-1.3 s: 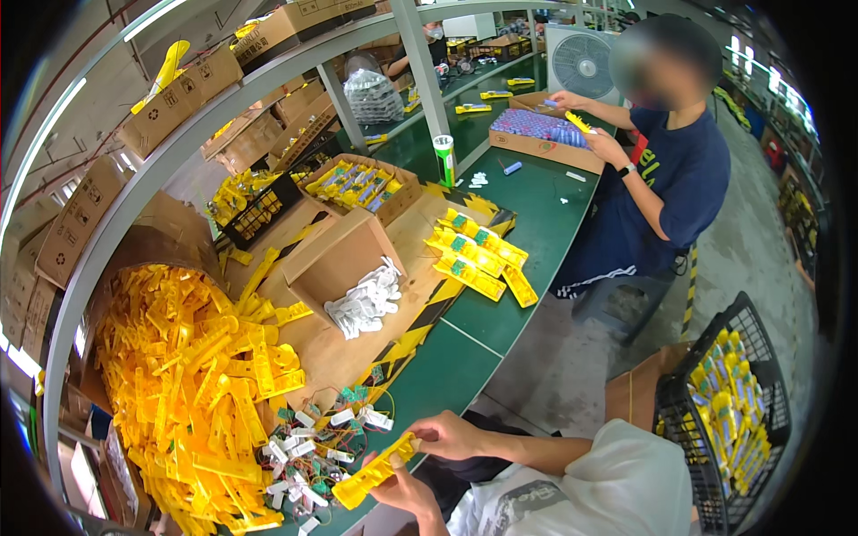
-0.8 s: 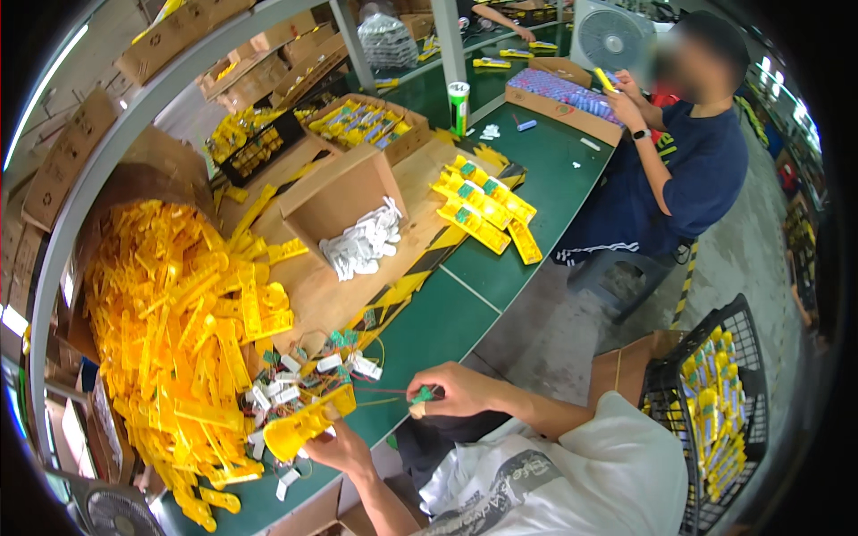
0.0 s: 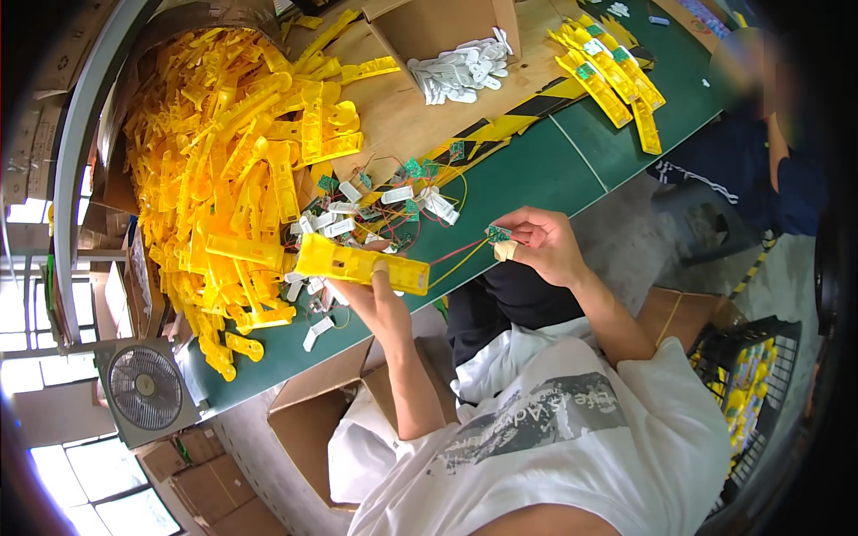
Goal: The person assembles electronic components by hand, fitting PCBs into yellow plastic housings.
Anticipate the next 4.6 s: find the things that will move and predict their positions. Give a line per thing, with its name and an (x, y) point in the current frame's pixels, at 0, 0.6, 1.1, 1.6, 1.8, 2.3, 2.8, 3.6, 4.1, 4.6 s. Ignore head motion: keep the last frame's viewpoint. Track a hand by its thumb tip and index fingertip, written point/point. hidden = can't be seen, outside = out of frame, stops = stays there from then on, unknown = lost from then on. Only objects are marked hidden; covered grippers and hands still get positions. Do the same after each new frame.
yellow plastic housing: (362, 265) (437, 284) (444, 281) (445, 280) (451, 278) (452, 275) (433, 279) (457, 279) (468, 274) (460, 271)
green circuit board with wires: (497, 234) (448, 261) (445, 263) (446, 262) (453, 258) (450, 257) (421, 259) (446, 259) (458, 255) (452, 255)
small white plastic piece: hidden hidden hidden hidden hidden hidden (509, 71) (475, 260) (472, 243) (465, 249)
left hand: (380, 264)/(343, 246) (456, 295)/(435, 250) (461, 289)/(450, 255) (463, 291)/(451, 250) (458, 291)/(456, 245) (443, 263)/(457, 258) (412, 270)/(407, 243) (449, 259)/(443, 248) (458, 256)/(455, 241) (458, 255)/(453, 245)
right hand: (501, 249)/(492, 215) (459, 267)/(445, 249) (460, 263)/(453, 255) (460, 259)/(455, 249) (465, 255)/(463, 243) (463, 255)/(468, 222) (506, 82)/(511, 77) (474, 255)/(476, 253) (477, 261)/(467, 231) (482, 269)/(456, 233)

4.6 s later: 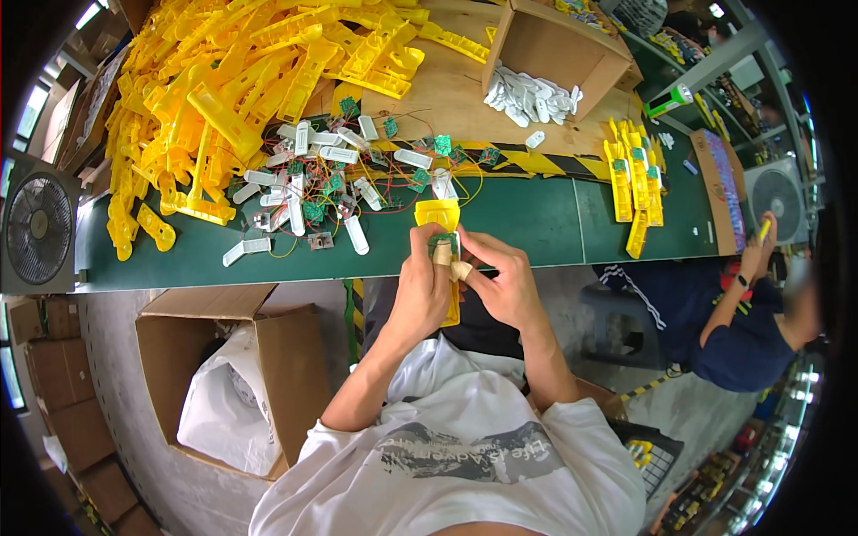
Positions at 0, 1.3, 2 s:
yellow plastic housing: (440, 263) (564, 253) (583, 209)
green circuit board with wires: (440, 244) (566, 247) (583, 204)
left hand: (447, 247)/(444, 236) (558, 253)/(564, 241) (586, 224)/(571, 176)
right hand: (459, 271)/(459, 226) (575, 278)/(591, 244) (574, 236)/(601, 204)

